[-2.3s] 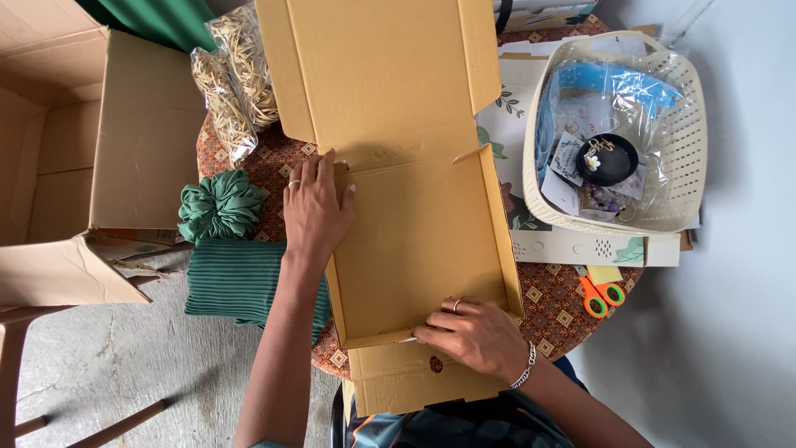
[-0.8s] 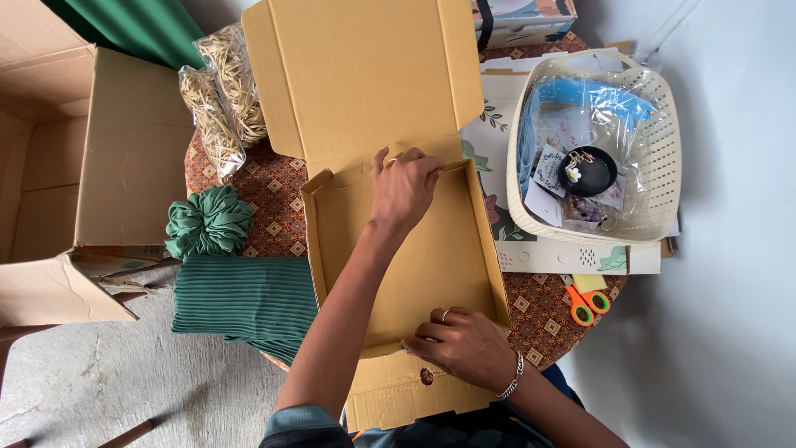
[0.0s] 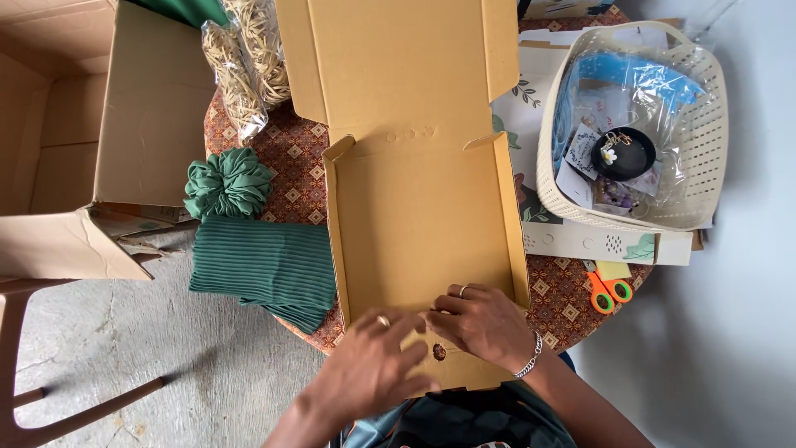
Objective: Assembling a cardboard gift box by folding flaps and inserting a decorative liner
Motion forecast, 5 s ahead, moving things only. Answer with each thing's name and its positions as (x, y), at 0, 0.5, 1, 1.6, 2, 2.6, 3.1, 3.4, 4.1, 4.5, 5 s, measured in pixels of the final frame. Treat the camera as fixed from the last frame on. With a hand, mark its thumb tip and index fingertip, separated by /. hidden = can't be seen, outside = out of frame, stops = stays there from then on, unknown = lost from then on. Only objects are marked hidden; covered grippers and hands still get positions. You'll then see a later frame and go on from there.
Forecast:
left hand: (444, 383)/(415, 355) (417, 381)/(410, 383) (414, 381)/(411, 381) (396, 351)/(413, 351) (400, 330)/(413, 332) (409, 306)/(401, 309) (414, 295)/(398, 297) (355, 295)/(354, 275) (418, 340)/(399, 314) (393, 321)/(402, 316) (383, 315)/(398, 313)
right hand: (426, 323)/(432, 317) (438, 319)/(422, 317) (431, 329)/(424, 324) (470, 269)/(439, 292) (522, 237)/(488, 261) (493, 325)/(481, 296) (466, 323)/(461, 302) (466, 324)/(459, 306) (462, 327)/(457, 296) (460, 319)/(460, 304) (467, 316)/(464, 304)

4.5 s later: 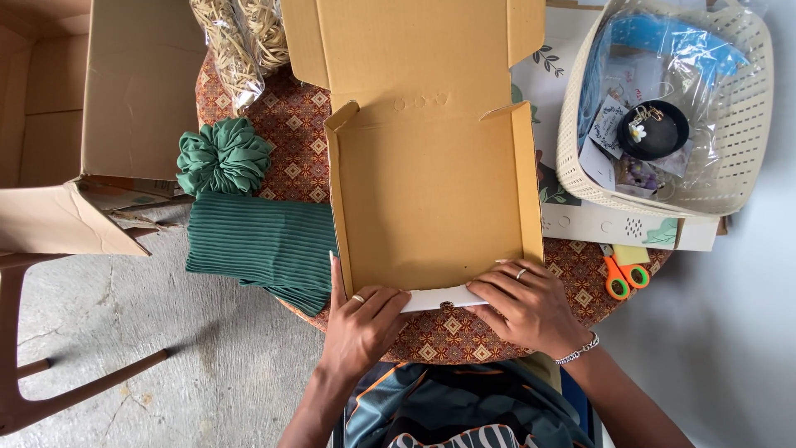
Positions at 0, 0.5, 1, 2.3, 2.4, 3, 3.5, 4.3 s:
left hand: (399, 303)/(408, 298) (388, 297)/(404, 295) (397, 297)/(403, 302) (392, 324)/(374, 307) (396, 322)/(380, 303) (396, 326)/(397, 307) (437, 317)/(411, 301) (436, 311)/(422, 291)

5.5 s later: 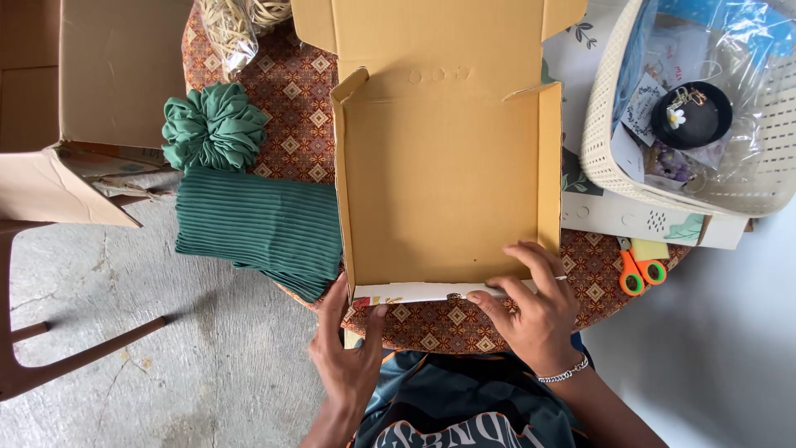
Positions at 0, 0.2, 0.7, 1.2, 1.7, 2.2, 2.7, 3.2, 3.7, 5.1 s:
cardboard gift box: (448, 132) (446, 132) (446, 132) (444, 132) (445, 132) (445, 131) (446, 132) (444, 134) (447, 136) (456, 88)
left hand: (381, 307)/(342, 280) (386, 306)/(372, 295) (389, 299)/(370, 303) (418, 324)/(384, 288) (446, 290)/(429, 293) (428, 285)/(426, 291) (420, 283)/(425, 295) (423, 295)/(438, 279) (422, 262)/(429, 257) (360, 206)/(382, 134)
right hand: (471, 294)/(495, 289) (468, 296)/(492, 290) (469, 285)/(497, 288) (471, 286)/(497, 292) (471, 283)/(495, 289) (467, 297)/(481, 289) (492, 288)/(488, 295) (493, 297)/(477, 285) (514, 265)/(481, 252) (525, 192)/(544, 122)

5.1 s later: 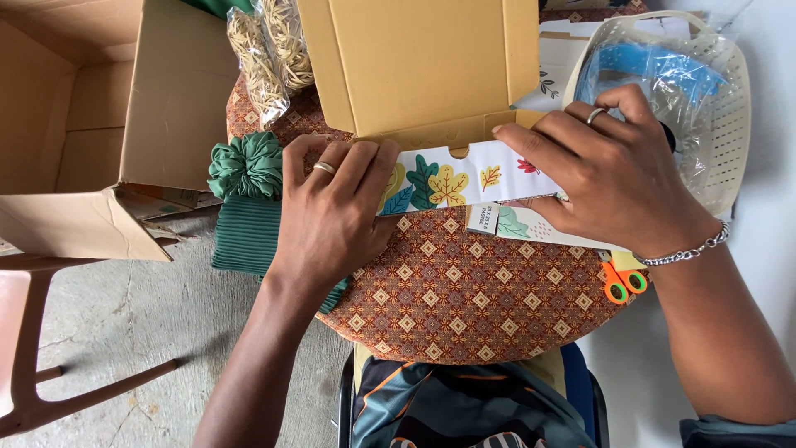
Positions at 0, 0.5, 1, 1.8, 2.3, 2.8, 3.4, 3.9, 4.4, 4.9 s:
cardboard gift box: (442, 112) (438, 116) (440, 115) (440, 113) (436, 89) (433, 74) (432, 78) (432, 89) (430, 147) (441, 165)
left hand: (374, 202)/(390, 143) (439, 247)/(398, 196) (449, 182)/(419, 198) (437, 244)/(443, 179) (432, 206)/(419, 124) (431, 191)/(416, 113) (440, 181)/(416, 135) (440, 210)/(419, 153) (412, 293)/(412, 293) (429, 319)/(422, 319)
right hand: (500, 189)/(507, 133) (530, 183)/(502, 146) (540, 196)/(510, 149) (534, 206)/(506, 147) (516, 179)/(503, 110) (514, 159)/(488, 83) (506, 175)/(491, 86) (508, 194)/(493, 111) (488, 295)/(512, 271) (506, 312)/(516, 313)

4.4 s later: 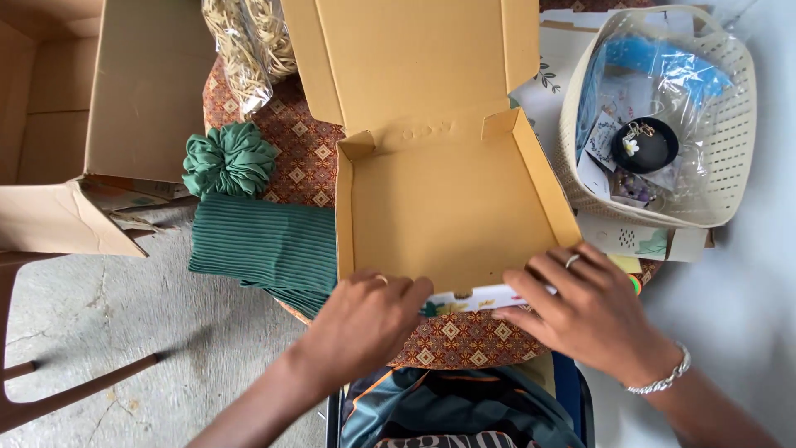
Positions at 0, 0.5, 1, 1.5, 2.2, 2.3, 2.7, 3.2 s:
cardboard gift box: (435, 152) (444, 167) (444, 160) (444, 160) (438, 143) (439, 143) (440, 140) (438, 137)
left hand: (411, 305)/(411, 305) (427, 326)/(419, 327) (382, 261)/(368, 237) (357, 155)/(337, 138) (368, 152)/(331, 112) (368, 153)/(332, 112) (365, 145)/(315, 108) (367, 150)/(352, 136)
right hand: (492, 308)/(517, 285) (506, 320)/(517, 322) (513, 308)/(510, 282) (510, 241)/(518, 198) (508, 136)/(523, 88) (508, 128)/(520, 85) (504, 130)/(524, 83) (495, 127)/(540, 104)

